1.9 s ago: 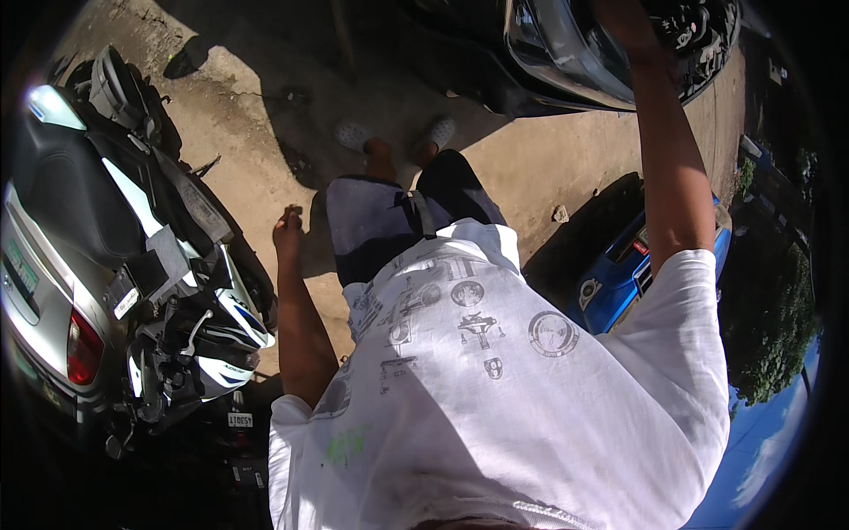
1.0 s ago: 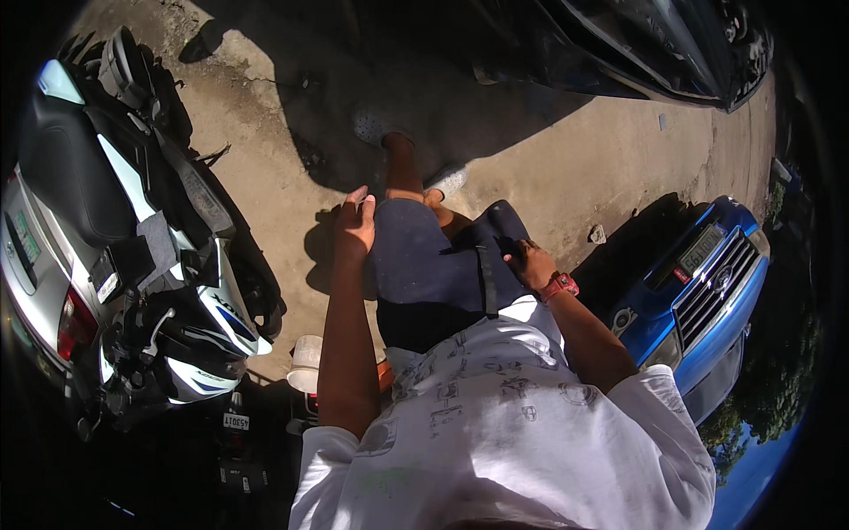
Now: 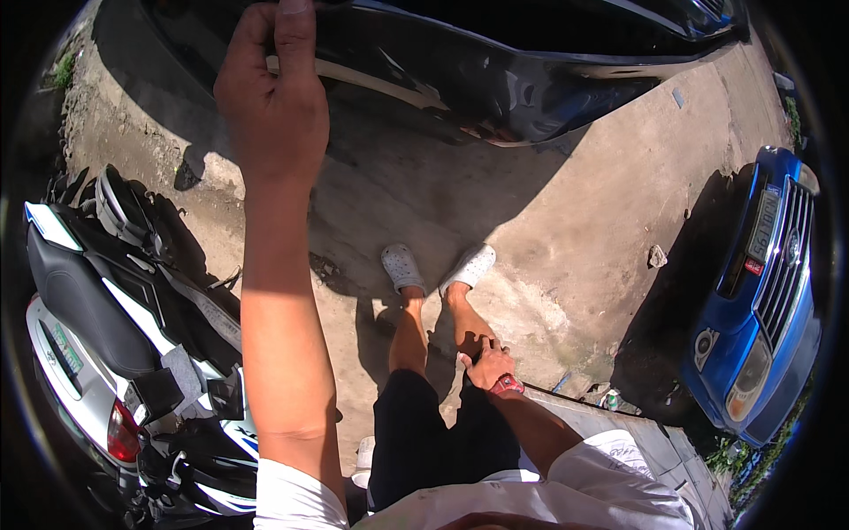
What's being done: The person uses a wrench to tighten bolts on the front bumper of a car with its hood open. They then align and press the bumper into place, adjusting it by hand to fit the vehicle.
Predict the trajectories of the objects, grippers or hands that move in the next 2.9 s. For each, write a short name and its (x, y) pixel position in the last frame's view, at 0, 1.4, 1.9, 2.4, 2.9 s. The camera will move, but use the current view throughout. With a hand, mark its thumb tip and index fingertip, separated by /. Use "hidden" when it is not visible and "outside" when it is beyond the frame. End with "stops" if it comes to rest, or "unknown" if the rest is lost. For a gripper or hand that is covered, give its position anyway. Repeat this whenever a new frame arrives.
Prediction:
left hand: outside/(304, 7) outside outside outside unknown
right hand: (462, 356)/(485, 336) (479, 352)/(495, 334) (528, 342)/(538, 331) (538, 333)/(547, 319) (560, 331)/(567, 315)

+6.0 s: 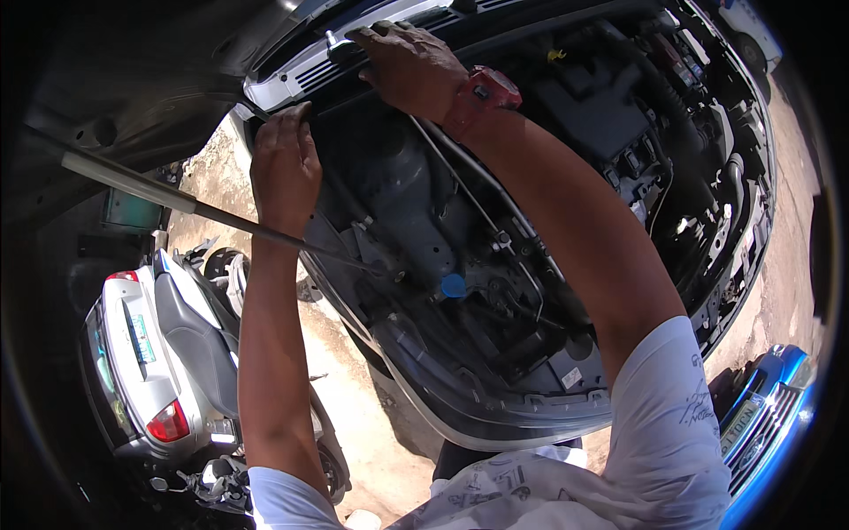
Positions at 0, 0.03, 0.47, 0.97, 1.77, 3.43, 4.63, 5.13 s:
left hand: (300, 135)/(299, 114) (306, 117)/(305, 94) (272, 70)/(270, 67) unknown
right hand: (365, 69)/(353, 36) (353, 60)/(340, 29) (332, 67)/(319, 56) (568, 144)/(565, 104) (717, 354)/(714, 340) (729, 348)/(724, 336) (717, 329)/(711, 306) (709, 332)/(703, 312)

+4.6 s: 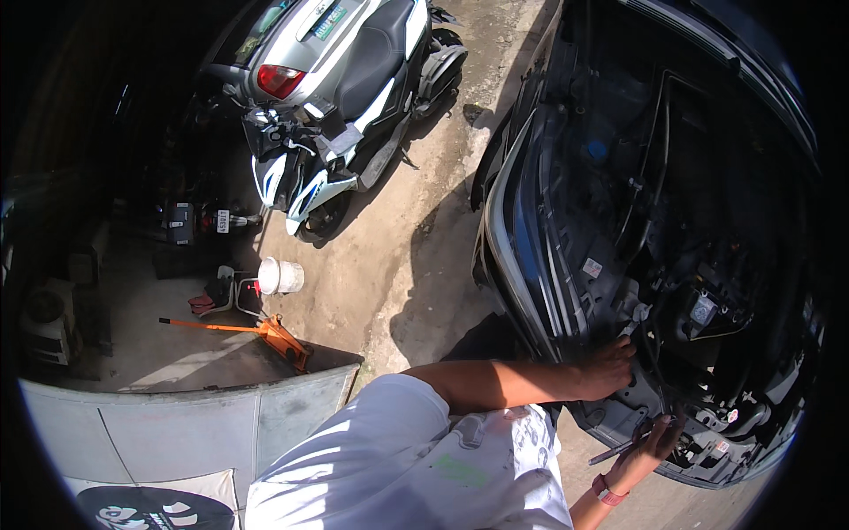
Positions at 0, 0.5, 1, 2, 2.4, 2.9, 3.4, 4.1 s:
metal ratchet wrench with socket: (637, 441) (636, 429) (634, 425) (642, 430) (630, 432) (629, 430) (626, 420) (604, 428)
left hand: (614, 381)/(609, 380) (622, 384)/(624, 382) (631, 377)/(633, 374) (609, 378)/(618, 376) (611, 378)/(621, 374) (608, 374)/(618, 377) (604, 378)/(625, 373) (604, 377)/(617, 372)
right hand: (670, 416)/(679, 405) (671, 399)/(678, 390) (667, 399)/(674, 388) (651, 415)/(662, 405) (637, 418)/(648, 409) (637, 414)/(648, 407) (626, 410)/(636, 401) (619, 413)/(630, 394)

